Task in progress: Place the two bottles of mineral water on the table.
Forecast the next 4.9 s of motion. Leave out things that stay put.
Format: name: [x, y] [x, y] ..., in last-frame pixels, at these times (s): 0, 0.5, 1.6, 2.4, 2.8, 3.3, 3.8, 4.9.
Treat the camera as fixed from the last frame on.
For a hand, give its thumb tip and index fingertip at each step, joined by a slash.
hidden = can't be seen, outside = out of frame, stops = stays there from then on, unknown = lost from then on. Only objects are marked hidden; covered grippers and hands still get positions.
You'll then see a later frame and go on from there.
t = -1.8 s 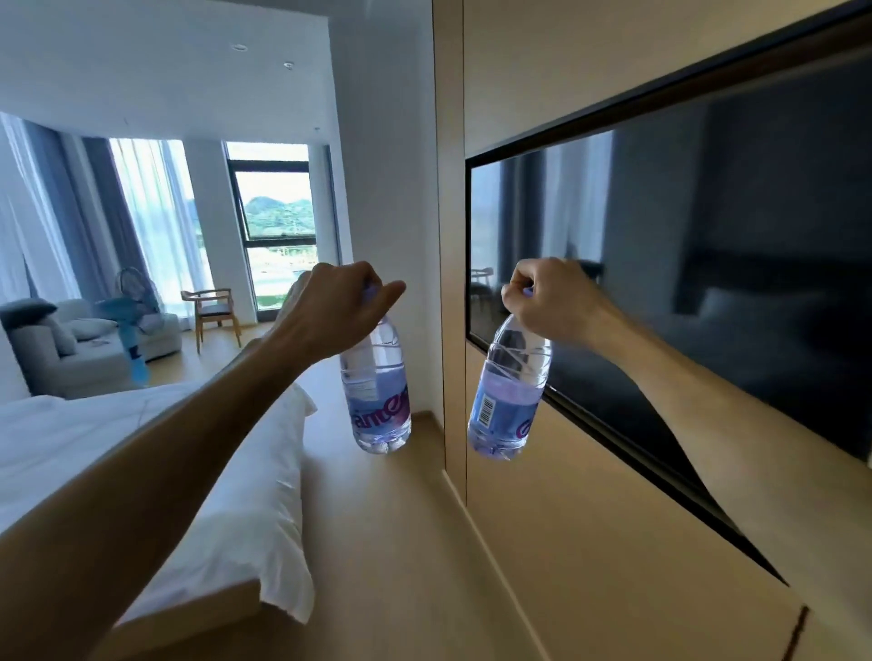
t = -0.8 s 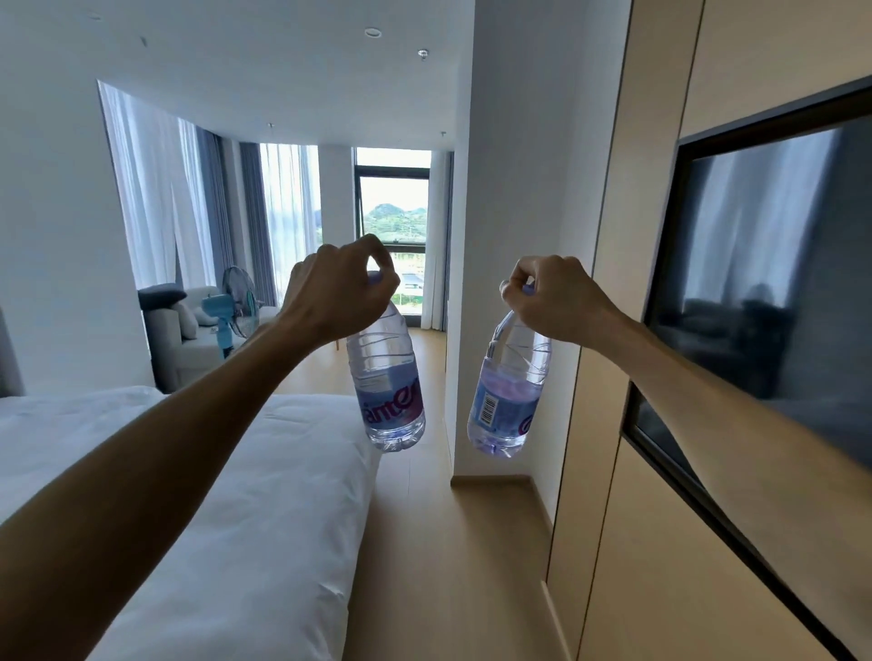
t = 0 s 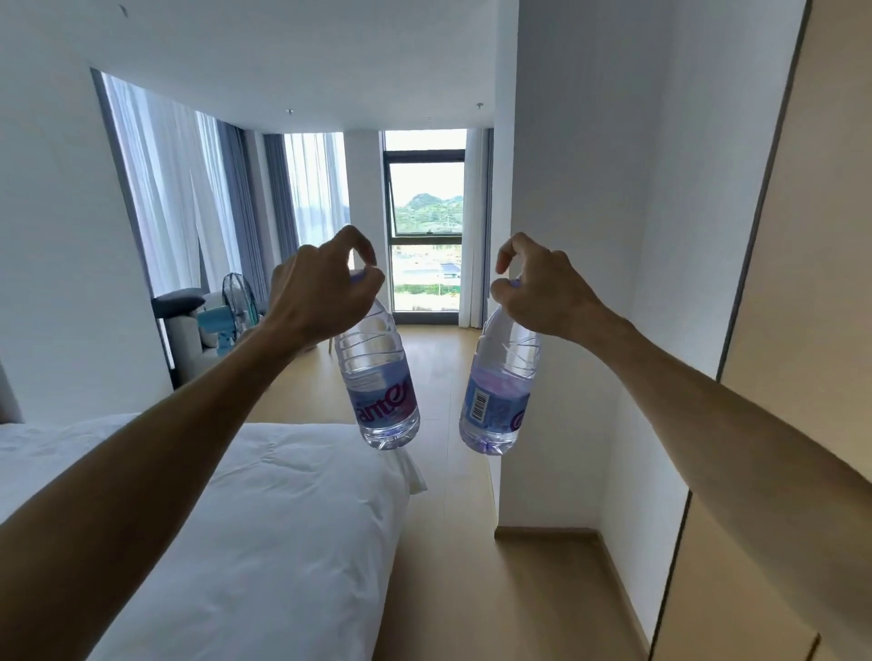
water bottle with purple cap: [376, 373] [390, 327] [397, 276] [407, 263] [415, 263] [431, 259] [457, 258] [515, 266]
water bottle with purple cap: [500, 379] [461, 328] [436, 279] [435, 267] [438, 267] [453, 263] [476, 261] [520, 266]
left hand: [377, 267]/[369, 254] [389, 254]/[383, 249] [400, 237]/[398, 238] [410, 234]/[409, 236] [417, 237]/[416, 238] [433, 237]/[433, 238] [458, 240]/[459, 242] [523, 264]/[520, 265]
right hand: [493, 282]/[499, 266] [449, 264]/[453, 251] [429, 241]/[430, 240] [433, 239]/[436, 243] [437, 242]/[440, 246] [453, 242]/[455, 246] [478, 245]/[480, 247] [533, 264]/[532, 265]

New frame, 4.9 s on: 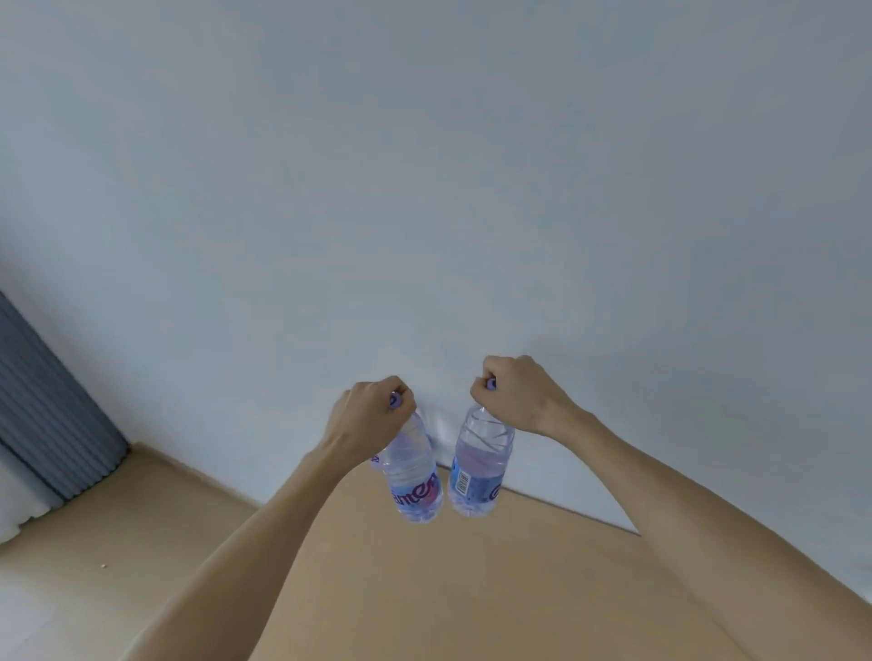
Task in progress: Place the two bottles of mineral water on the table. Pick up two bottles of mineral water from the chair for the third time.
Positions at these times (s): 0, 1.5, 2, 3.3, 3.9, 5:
water bottle with purple cap: [410, 465] [410, 436] [427, 446] [386, 430] hidden hidden
water bottle with purple cap: [481, 455] [437, 434] [457, 449] [420, 448] hidden hidden
left hand: [399, 396]/[393, 415] [419, 452]/[410, 441] [421, 504]/[435, 495] [566, 424]/[582, 432] unknown
right hand: [484, 383]/[503, 394] [459, 453]/[485, 433] [480, 495]/[481, 479] [709, 543]/[717, 536] unknown

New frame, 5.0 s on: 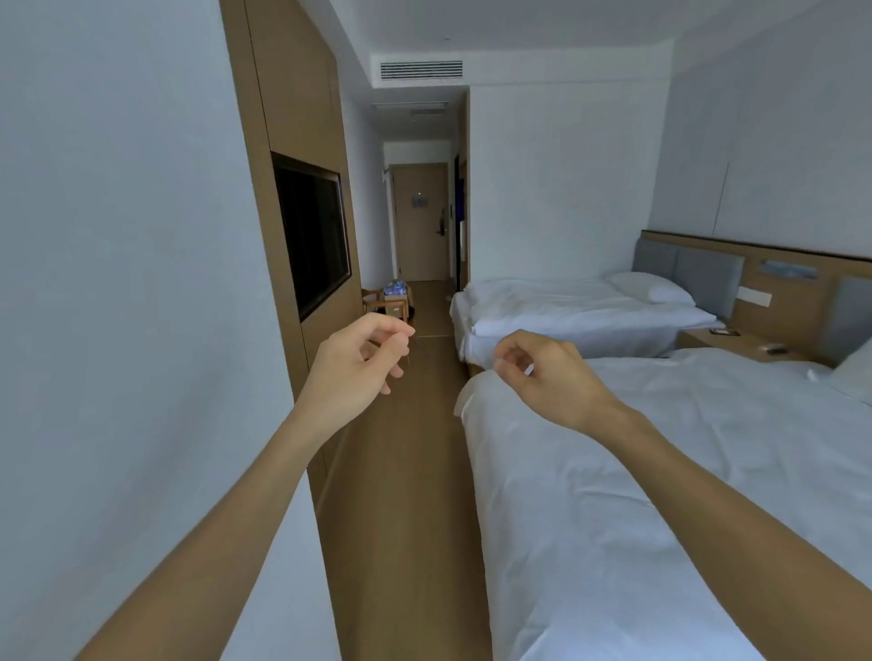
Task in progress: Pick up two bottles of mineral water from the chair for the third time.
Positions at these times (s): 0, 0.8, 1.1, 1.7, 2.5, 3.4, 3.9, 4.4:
left hand: [400, 333]/[411, 329] [400, 263]/[406, 260] [393, 240]/[397, 237] [404, 232]/[406, 229] [399, 225]/[401, 223] [413, 226]/[414, 225] [409, 228]/[411, 227] [405, 234]/[406, 233]
right hand: [498, 362]/[494, 358] [437, 283]/[434, 280] [428, 264]/[426, 263] [431, 252]/[430, 251] [422, 240]/[422, 239] [429, 238]/[429, 238] [425, 239]/[425, 238] [419, 243]/[419, 243]

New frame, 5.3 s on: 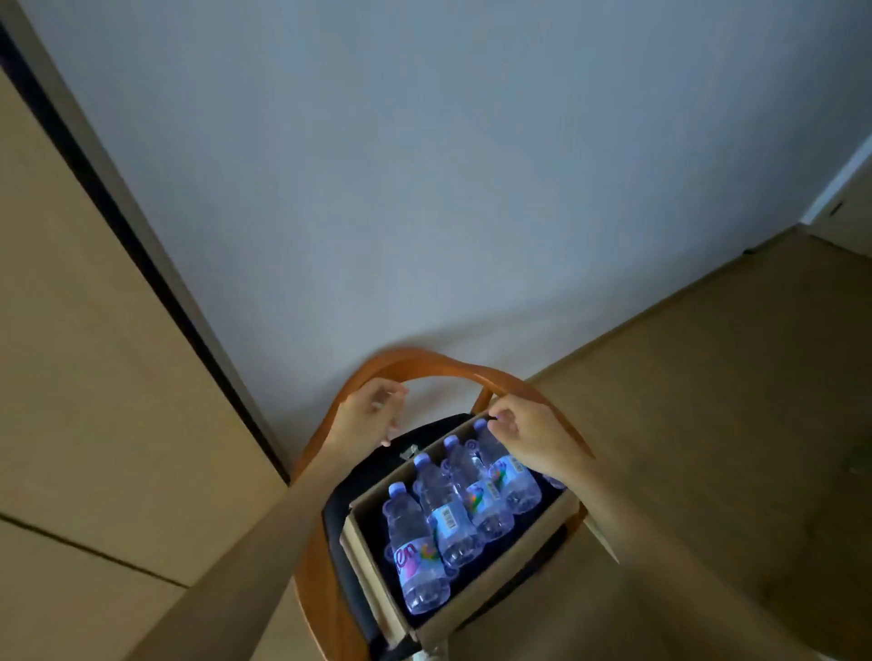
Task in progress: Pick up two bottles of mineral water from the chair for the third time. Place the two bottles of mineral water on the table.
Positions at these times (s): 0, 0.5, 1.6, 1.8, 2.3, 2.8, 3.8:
water bottle with colorful label: [416, 549] [416, 549] [407, 569] [407, 561] [406, 557] [337, 541] hidden
water bottle with blue barcode label: [447, 512] [447, 512] [449, 518] [446, 511] [450, 511] [430, 460] hidden
left hand: [398, 395]/[405, 394] [388, 463]/[391, 471] [370, 499]/[359, 517] [374, 497]/[361, 512] [377, 499]/[368, 513] [294, 502]/[286, 512] unknown
right hand: [494, 423]/[493, 420] [450, 428]/[451, 429] [410, 462]/[414, 449] [410, 459]/[417, 456] [416, 468]/[427, 464] [402, 411]/[414, 413] unknown

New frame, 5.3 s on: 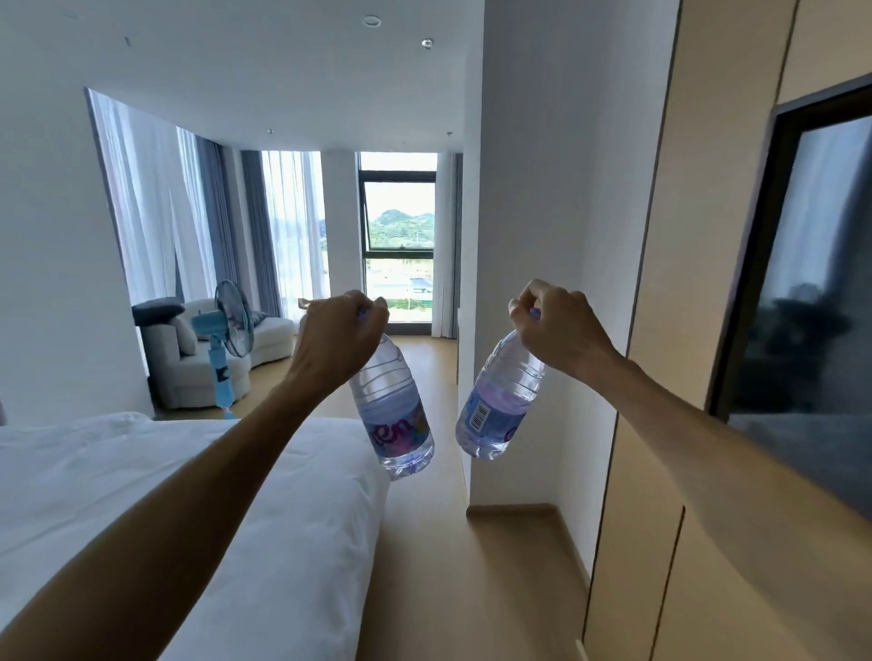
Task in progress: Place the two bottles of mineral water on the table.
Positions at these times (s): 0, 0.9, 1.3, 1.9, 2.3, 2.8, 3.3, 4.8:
water bottle with colorful label: [391, 405] [392, 305] [391, 300] [385, 286] [388, 275] [389, 275] [395, 270] [456, 279]
water bottle with blue barcode label: [501, 394] [443, 314] [430, 307] [415, 293] [413, 285] [412, 283] [413, 276] [463, 275]
left hand: [380, 297]/[375, 319] [383, 258]/[380, 272] [385, 262]/[383, 273] [382, 257]/[379, 266] [384, 252]/[382, 259] [386, 254]/[384, 261] [392, 251]/[391, 257] [455, 261]/[452, 265]
right hand: [516, 302]/[521, 314] [447, 267]/[449, 270] [429, 269]/[431, 271] [414, 263]/[415, 265] [412, 260]/[413, 261] [411, 260]/[412, 262] [413, 257]/[414, 258] [469, 266]/[469, 267]

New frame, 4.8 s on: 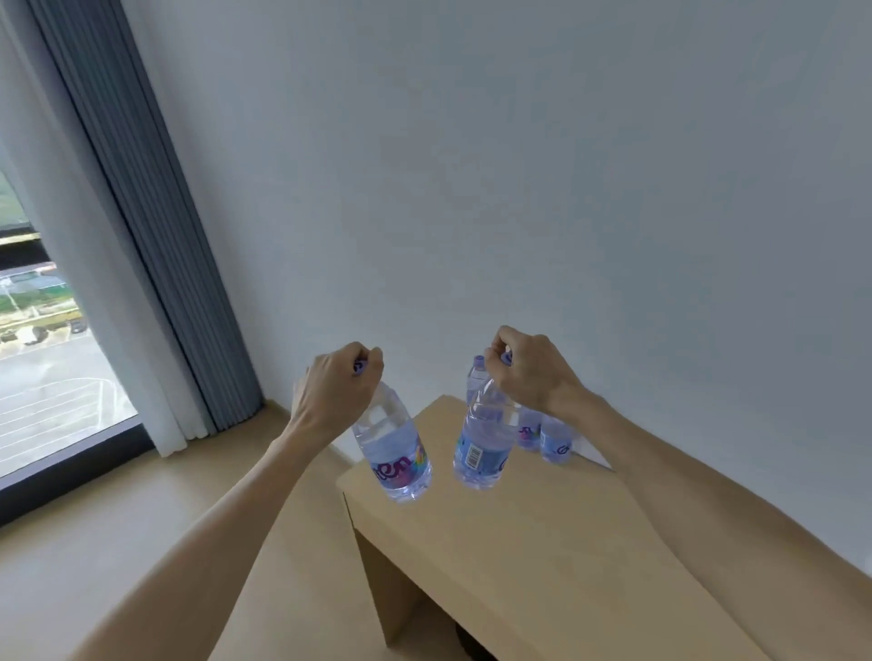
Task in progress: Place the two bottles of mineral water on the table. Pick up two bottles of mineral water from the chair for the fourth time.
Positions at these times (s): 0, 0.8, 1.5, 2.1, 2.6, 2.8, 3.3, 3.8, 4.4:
water bottle with colorful label: [390, 439] [552, 428] [590, 449] [595, 452] [597, 467] [596, 461] [594, 464] [594, 464] hidden
water bottle with blue barcode label: [486, 431] [614, 417] [634, 442] [628, 431] [637, 458] [630, 454] [627, 445] [620, 438] [620, 438]
left hand: [369, 349]/[359, 380] [556, 365]/[546, 375] [608, 403]/[599, 406] [587, 424]/[590, 408] [586, 476]/[590, 477] [577, 468]/[584, 468] [570, 442]/[573, 446] [610, 390]/[615, 391] outside
right hand: [493, 353]/[502, 365] [625, 375]/[632, 389] [631, 422]/[649, 428] [626, 428]/[643, 416] [638, 491]/[639, 482] [637, 487]/[631, 478] [625, 468]/[633, 467] [669, 443]/[683, 445] outside

